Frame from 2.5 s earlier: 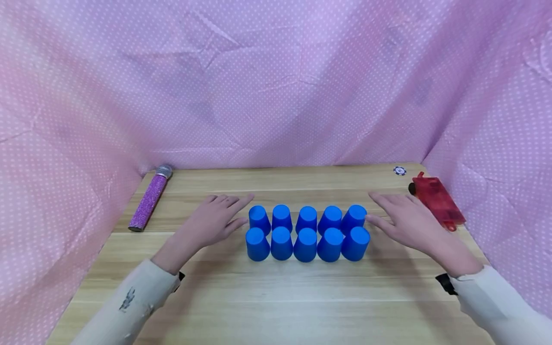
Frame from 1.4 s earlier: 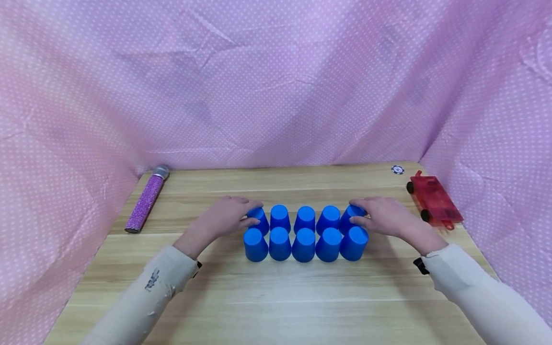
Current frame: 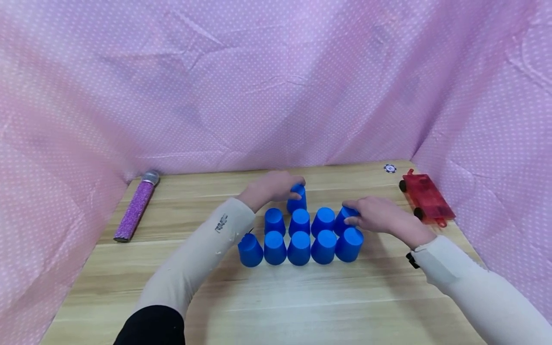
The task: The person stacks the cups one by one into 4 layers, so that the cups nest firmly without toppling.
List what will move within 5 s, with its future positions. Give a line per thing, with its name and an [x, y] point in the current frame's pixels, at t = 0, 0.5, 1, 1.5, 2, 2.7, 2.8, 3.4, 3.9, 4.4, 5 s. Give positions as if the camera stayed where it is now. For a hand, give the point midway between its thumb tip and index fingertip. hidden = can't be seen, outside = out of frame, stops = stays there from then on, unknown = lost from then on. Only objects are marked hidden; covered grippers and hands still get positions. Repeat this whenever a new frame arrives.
blue plastic cup: [346, 219] [346, 220] [345, 220] [345, 220] [345, 220] [339, 202] [332, 201] [320, 199] stops
left hand: [301, 193] [304, 196] [305, 197] [304, 198] [304, 197] [305, 197] [305, 198] [295, 189] [277, 218] [275, 223] [275, 224]
right hand: [344, 215] [344, 215] [345, 216] [344, 216] [344, 216] [339, 195] [333, 193] [319, 190] [317, 191] stops

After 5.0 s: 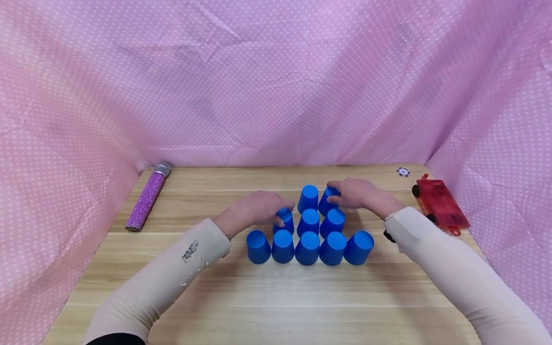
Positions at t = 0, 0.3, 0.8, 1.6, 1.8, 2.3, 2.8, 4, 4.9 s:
blue plastic cup: [284, 220] [285, 220] [284, 221] [285, 221] [285, 221] [285, 220] [285, 210] [289, 200] [290, 200]
left hand: [286, 223] [286, 222] [286, 223] [286, 223] [286, 223] [286, 223] [286, 204] [290, 193] [290, 194]
right hand: [327, 193] [327, 194] [338, 188] [333, 218] stops

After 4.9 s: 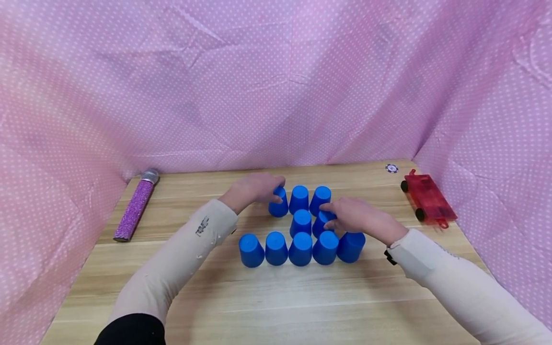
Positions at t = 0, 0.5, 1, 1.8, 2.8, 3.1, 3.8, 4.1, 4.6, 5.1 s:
blue plastic cup: [324, 222] [324, 223] [324, 222] [324, 222] [324, 222] [325, 222] [326, 219] [332, 211] [353, 180] [349, 201]
left hand: [280, 195] [280, 196] [288, 198] [306, 221] stops

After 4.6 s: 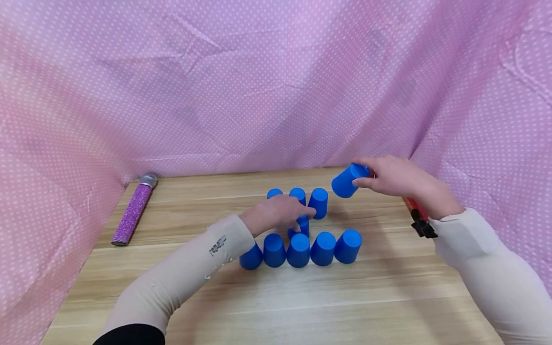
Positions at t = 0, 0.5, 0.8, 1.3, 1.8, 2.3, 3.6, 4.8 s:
blue plastic cup: [348, 181] [345, 203] [341, 206] stops
right hand: [352, 176] [345, 194] [341, 198] [337, 200] [337, 199] [337, 198] [357, 210] [346, 247]

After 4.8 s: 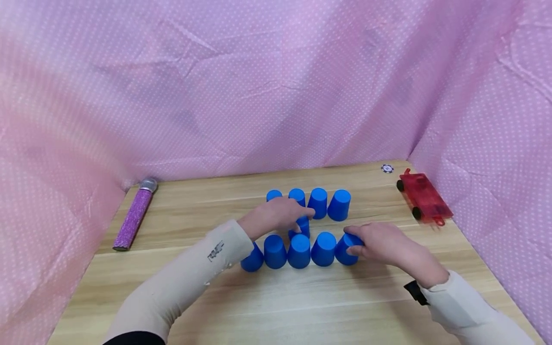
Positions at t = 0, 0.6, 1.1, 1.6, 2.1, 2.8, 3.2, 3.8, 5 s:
blue plastic cup: [301, 225] [302, 226] [299, 201] [283, 182] stops
left hand: [307, 227] [307, 226] [304, 196] [288, 173] [287, 175] [291, 176] [290, 175] [290, 175] [249, 231]

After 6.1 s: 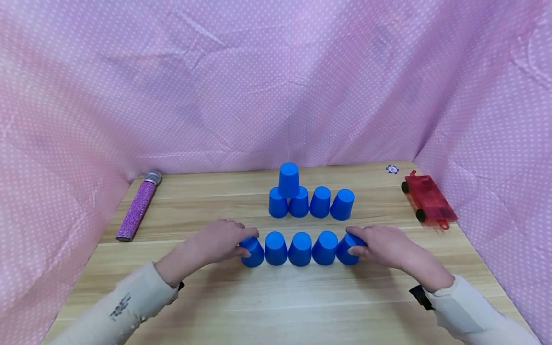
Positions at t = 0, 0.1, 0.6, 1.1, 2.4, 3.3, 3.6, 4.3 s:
blue plastic cup: [350, 248] [350, 249] [350, 249] [351, 244] [336, 184] stops
right hand: [349, 246] [348, 246] [349, 245] [350, 240] [335, 172] stops

